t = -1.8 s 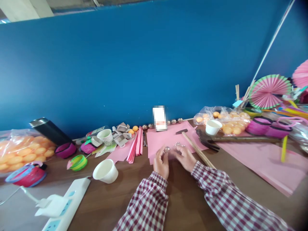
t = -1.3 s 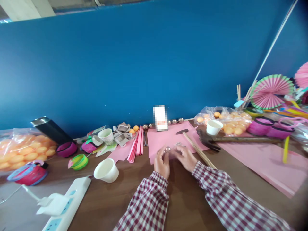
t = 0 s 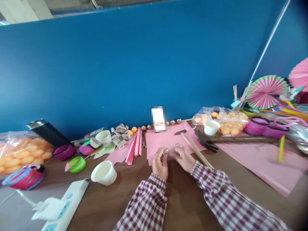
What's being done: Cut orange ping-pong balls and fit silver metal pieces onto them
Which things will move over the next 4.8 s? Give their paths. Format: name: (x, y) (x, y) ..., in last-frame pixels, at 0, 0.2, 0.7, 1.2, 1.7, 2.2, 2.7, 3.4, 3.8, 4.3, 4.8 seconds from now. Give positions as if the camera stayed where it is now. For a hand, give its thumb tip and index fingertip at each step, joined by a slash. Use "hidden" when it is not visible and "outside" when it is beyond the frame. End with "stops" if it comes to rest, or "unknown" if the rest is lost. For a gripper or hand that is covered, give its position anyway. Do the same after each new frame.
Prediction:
right hand: (169, 153)/(169, 156) (170, 153)/(169, 156) (170, 152)/(170, 156) (171, 153)/(170, 155) (171, 152)/(171, 154) (170, 154)/(169, 151) (170, 155)/(168, 148) (188, 143)/(183, 138) (185, 146)/(183, 148) (182, 144)/(180, 145) (173, 149)/(173, 152)

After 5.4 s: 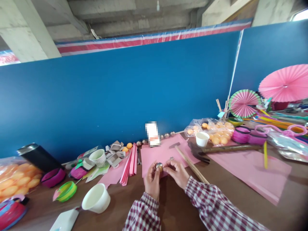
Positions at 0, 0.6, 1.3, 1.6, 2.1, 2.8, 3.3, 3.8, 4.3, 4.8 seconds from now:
right hand: (164, 167)/(164, 169) (164, 168)/(165, 171) (164, 168)/(164, 171) (164, 168)/(164, 171) (164, 169)/(164, 172) (165, 169)/(165, 172) (164, 170)/(164, 165) (163, 169)/(161, 165) (163, 170)/(161, 163) (164, 168)/(161, 161)

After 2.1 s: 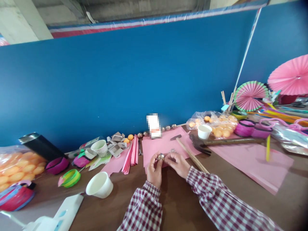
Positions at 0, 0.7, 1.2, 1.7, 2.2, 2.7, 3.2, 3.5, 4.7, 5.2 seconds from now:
orange ping-pong ball with silver studs: (161, 157) (162, 158) (162, 158) (162, 158) (162, 159) (163, 156) (164, 157) (163, 161) (152, 156) (149, 155)
left hand: (162, 159)/(159, 152) (163, 159)/(161, 152) (164, 159)/(162, 153) (164, 160)/(162, 153) (161, 159)/(159, 154) (161, 158)/(160, 153) (162, 159)/(160, 154) (164, 160)/(162, 153) (151, 156)/(151, 152) (151, 156)/(148, 151)
right hand: (166, 159)/(166, 162) (166, 160)/(166, 162) (165, 160)/(165, 156) (165, 159)/(163, 155) (164, 160)/(162, 154) (165, 159)/(163, 152) (165, 160)/(162, 152) (166, 164)/(162, 156) (189, 153)/(188, 148) (182, 152)/(181, 152)

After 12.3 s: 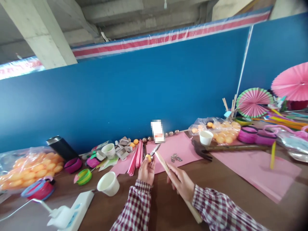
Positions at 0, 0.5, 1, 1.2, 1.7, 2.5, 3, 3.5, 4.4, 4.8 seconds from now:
orange ping-pong ball with silver studs: (149, 158) (146, 157) (148, 156) (150, 156) (161, 160) (164, 163) stops
small hammer with light wooden handle: (174, 179) (175, 176) (175, 177) (185, 164) (197, 162) stops
left hand: (148, 158)/(148, 155) (146, 158)/(147, 155) (147, 158)/(148, 156) (150, 158)/(150, 156) (161, 162)/(158, 157) (165, 164)/(162, 158) (164, 163)/(163, 158) stops
right hand: (170, 169)/(166, 160) (171, 170)/(166, 160) (171, 168)/(166, 159) (181, 161)/(177, 150) (194, 157)/(187, 148) (183, 158)/(182, 160) (171, 165)/(171, 168) (171, 162)/(171, 164) (170, 164)/(171, 167) (170, 164)/(171, 168)

